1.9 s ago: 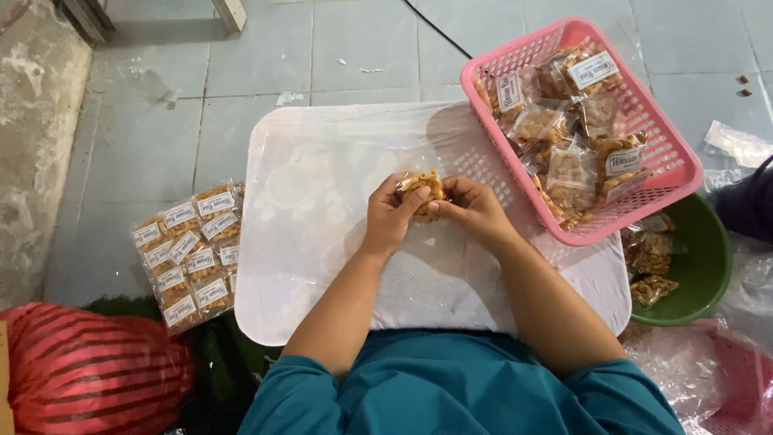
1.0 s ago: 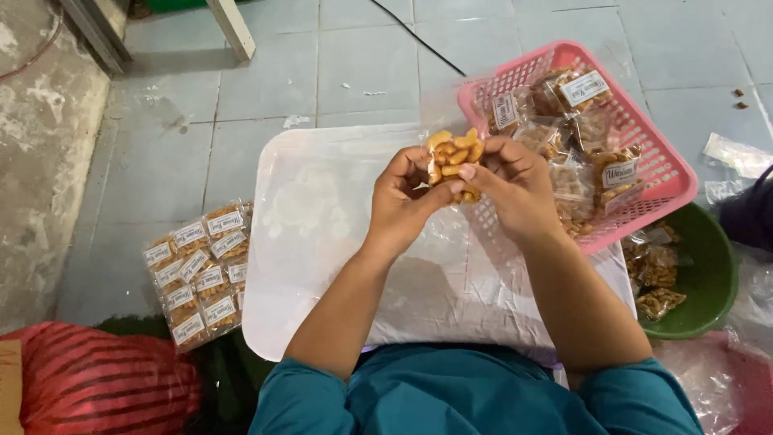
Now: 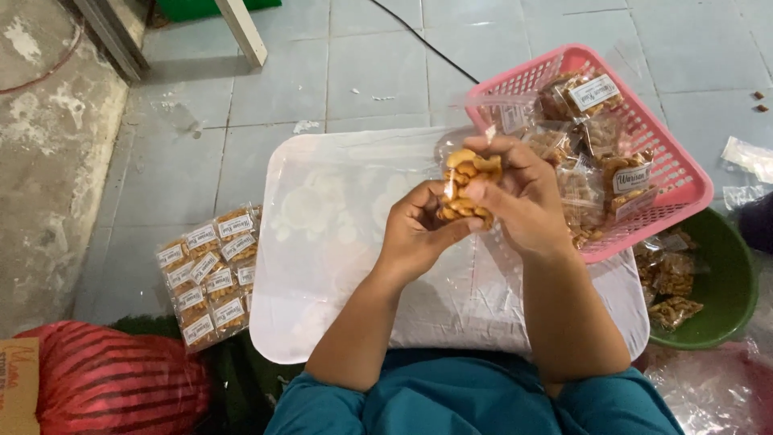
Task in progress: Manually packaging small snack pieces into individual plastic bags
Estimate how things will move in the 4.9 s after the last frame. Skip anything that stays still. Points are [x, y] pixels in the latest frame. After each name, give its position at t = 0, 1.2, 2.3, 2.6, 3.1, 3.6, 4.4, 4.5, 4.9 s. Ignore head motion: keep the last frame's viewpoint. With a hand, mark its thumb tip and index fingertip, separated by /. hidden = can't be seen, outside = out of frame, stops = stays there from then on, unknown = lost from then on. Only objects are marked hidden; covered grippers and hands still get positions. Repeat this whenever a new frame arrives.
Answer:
small labeled snack packet: [469, 186] [462, 184] [440, 201] [440, 212] [450, 244] [454, 254] [459, 270] [458, 271] [443, 276]
left hand: [481, 224]/[464, 195] [454, 204]/[434, 177] [427, 193]/[433, 189] [435, 201]/[433, 187] [449, 216]/[453, 208] [438, 250]/[458, 238] [449, 248]/[455, 247] [457, 247]/[463, 247] [438, 237]/[449, 243]
right hand: [468, 180]/[475, 141] [464, 197]/[475, 161] [446, 233]/[465, 183] [447, 243]/[460, 190] [459, 245]/[463, 208] [473, 250]/[468, 211] [477, 234]/[474, 197] [472, 237]/[469, 202] [452, 262]/[439, 247]

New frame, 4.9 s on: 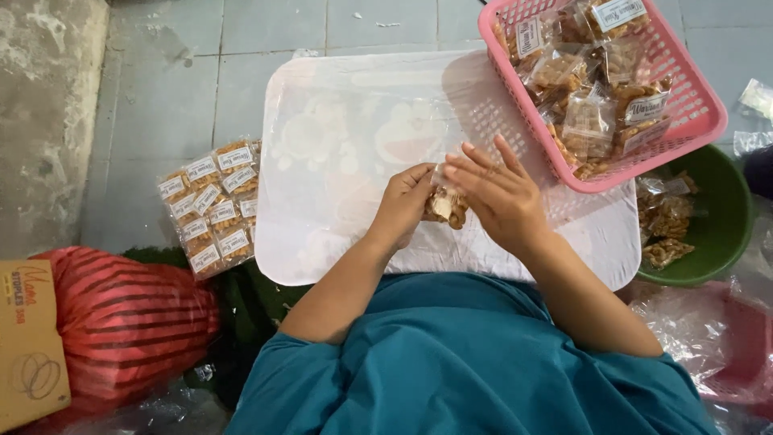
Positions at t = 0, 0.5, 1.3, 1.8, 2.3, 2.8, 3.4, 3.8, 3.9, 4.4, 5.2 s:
small labeled snack packet: [446, 203] [438, 204] [475, 178] [460, 173] [469, 160] [503, 152] [485, 190] [487, 209] [498, 201] [505, 205] [477, 204]
left hand: [442, 166]/[452, 173] [433, 161]/[443, 173] [450, 178]/[442, 177] [463, 173]/[453, 164] [468, 164]/[447, 165] [466, 182]/[461, 152] [468, 200]/[465, 182] [473, 199]/[473, 182] [470, 178]/[459, 155] [455, 187]/[456, 159] [446, 194]/[436, 194]
right hand: [455, 187]/[443, 171] [429, 243]/[433, 180] [497, 156]/[481, 161] [482, 178]/[490, 141] [482, 174]/[502, 150] [520, 161]/[547, 140] [481, 202]/[502, 148] [501, 215]/[504, 174] [514, 211]/[521, 170] [519, 214]/[529, 170] [489, 214]/[498, 175]

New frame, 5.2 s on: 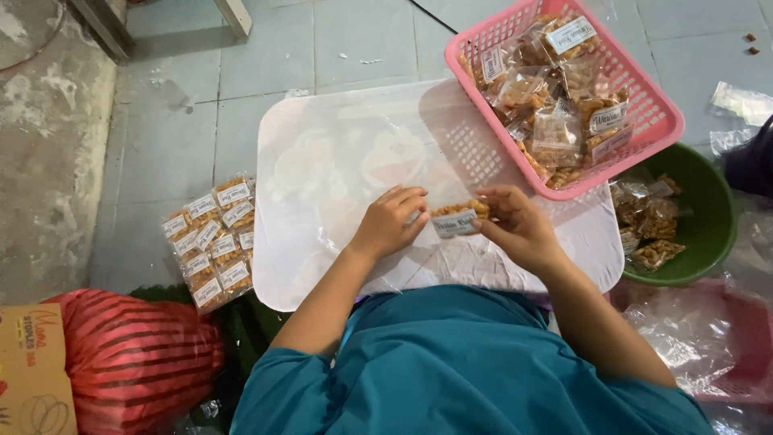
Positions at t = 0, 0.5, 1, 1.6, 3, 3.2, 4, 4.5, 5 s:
small labeled snack packet: [458, 219] [455, 212] [441, 203] [420, 200] [386, 128] [383, 117] [377, 107] [375, 105] [376, 99]
large clear plastic bag: [408, 211] [405, 208] [404, 206] [399, 188] [391, 188] [391, 186] [396, 195] stops
left hand: [430, 212]/[421, 213] [419, 197]/[414, 198] [436, 193]/[429, 190] [457, 252]/[453, 249] [446, 272]/[452, 266] [445, 274]/[455, 270] [397, 168]/[382, 145] [386, 166]/[365, 138] [388, 167]/[365, 139]
right hand: [470, 227]/[475, 190] [467, 218]/[481, 187] [437, 214]/[443, 186] [441, 193]/[440, 171] [378, 178]/[383, 141] [368, 163]/[376, 129] [377, 156]/[374, 120] [375, 150]/[387, 113] [369, 146]/[369, 114]

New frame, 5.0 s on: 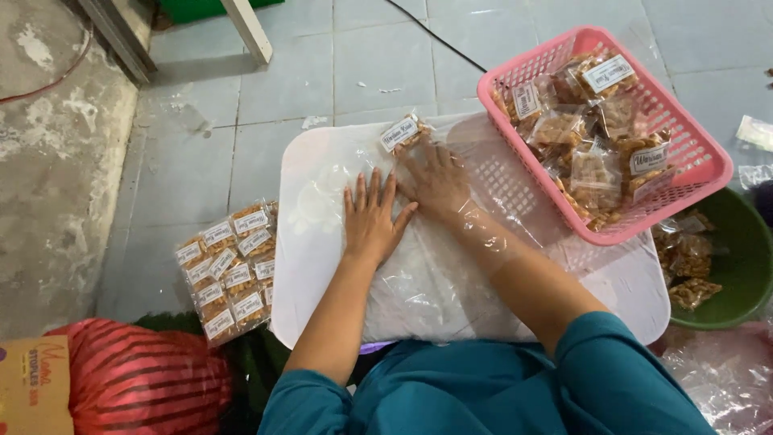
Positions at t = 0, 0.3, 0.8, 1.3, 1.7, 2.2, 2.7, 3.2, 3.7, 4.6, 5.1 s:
small labeled snack packet: [403, 134] [403, 137] [387, 143] [375, 142] stops
small labeled snack packet: [645, 157] [645, 157] [645, 157] [645, 157] [645, 157] [649, 158] [651, 129] [503, 197] [459, 196] [465, 203] [474, 209]
large clear plastic bag: [425, 232] [425, 233] [424, 234] [426, 234] [440, 237] stops
left hand: [418, 205]/[393, 175] [411, 194]/[385, 172] [410, 189]/[386, 157] [403, 190]/[374, 157] [455, 221]/[438, 174] [458, 226]/[439, 178] [473, 211]/[465, 174] [490, 217]/[483, 179] [456, 210]/[440, 175] [475, 228]/[459, 202] [492, 234]/[472, 203]
right hand: [396, 181]/[397, 149] [392, 186]/[394, 152] [395, 197]/[389, 164] [508, 293]/[494, 268] [696, 159]/[693, 148] [652, 165]/[645, 128] [675, 147]/[686, 130] [499, 196]/[502, 201] [461, 204]/[478, 162] [460, 206]/[470, 192] [485, 192]/[482, 186]

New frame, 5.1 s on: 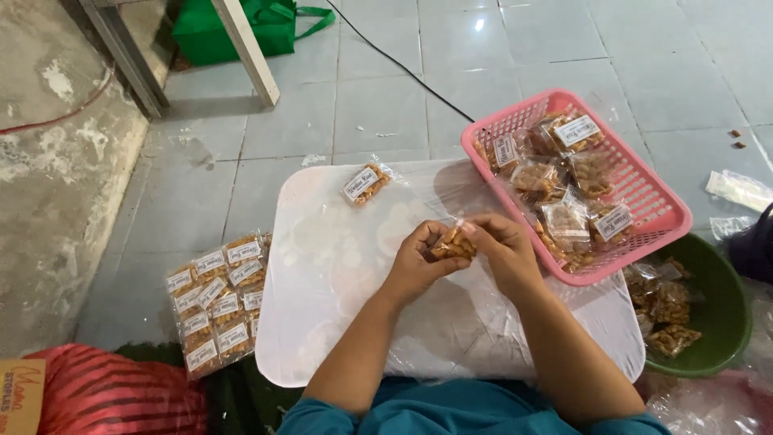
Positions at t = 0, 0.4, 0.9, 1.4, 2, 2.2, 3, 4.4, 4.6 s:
small labeled snack packet: [454, 243] [467, 227] [479, 210] [479, 201] [473, 200] [478, 199] [488, 206] [477, 230] [481, 238]
left hand: [470, 267]/[452, 237] [480, 252]/[461, 226] [482, 234]/[458, 210] [474, 215]/[453, 204] [472, 213]/[457, 205] [472, 212]/[463, 205] [496, 232]/[472, 203] [438, 217]/[506, 229] [456, 234]/[473, 214]
right hand: [463, 228]/[462, 222] [473, 218]/[479, 187] [487, 220]/[493, 169] [485, 235]/[491, 164] [482, 234]/[488, 179] [482, 235]/[488, 184] [497, 219]/[495, 166] [502, 203]/[486, 203] [515, 200]/[494, 182]

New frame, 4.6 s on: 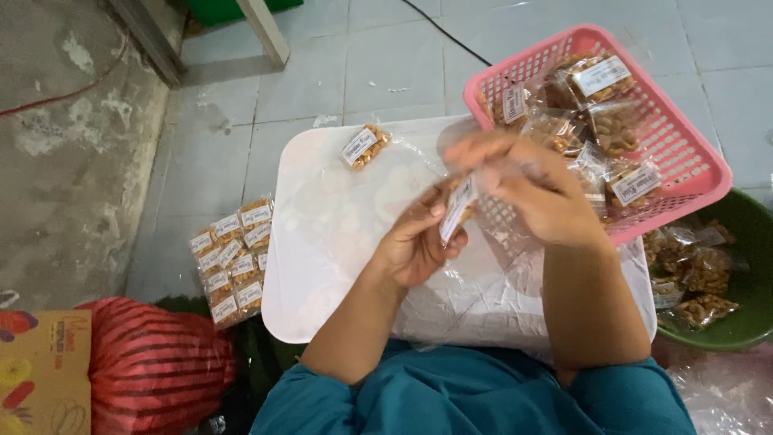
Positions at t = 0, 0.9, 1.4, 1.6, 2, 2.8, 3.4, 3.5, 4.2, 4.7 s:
small labeled snack packet: [459, 208] [425, 185] [413, 182] [420, 184] [425, 184] [420, 187] [419, 190] [420, 192] [429, 196] [421, 195]
left hand: [439, 203]/[462, 180] [407, 193]/[403, 177] [392, 188]/[392, 176] [379, 181]/[399, 169] [390, 189]/[404, 167] [415, 201]/[404, 165] [414, 204]/[400, 162] [415, 204]/[401, 163] [425, 210]/[413, 169] [420, 210]/[408, 165]
right hand: [485, 168]/[463, 147] [484, 152]/[485, 138] [493, 145]/[499, 142] [500, 141]/[506, 140] [496, 145]/[501, 146] [530, 139]/[505, 140] [510, 182]/[487, 179] [503, 182]/[474, 183] [470, 197]/[462, 186] [457, 197]/[453, 189]

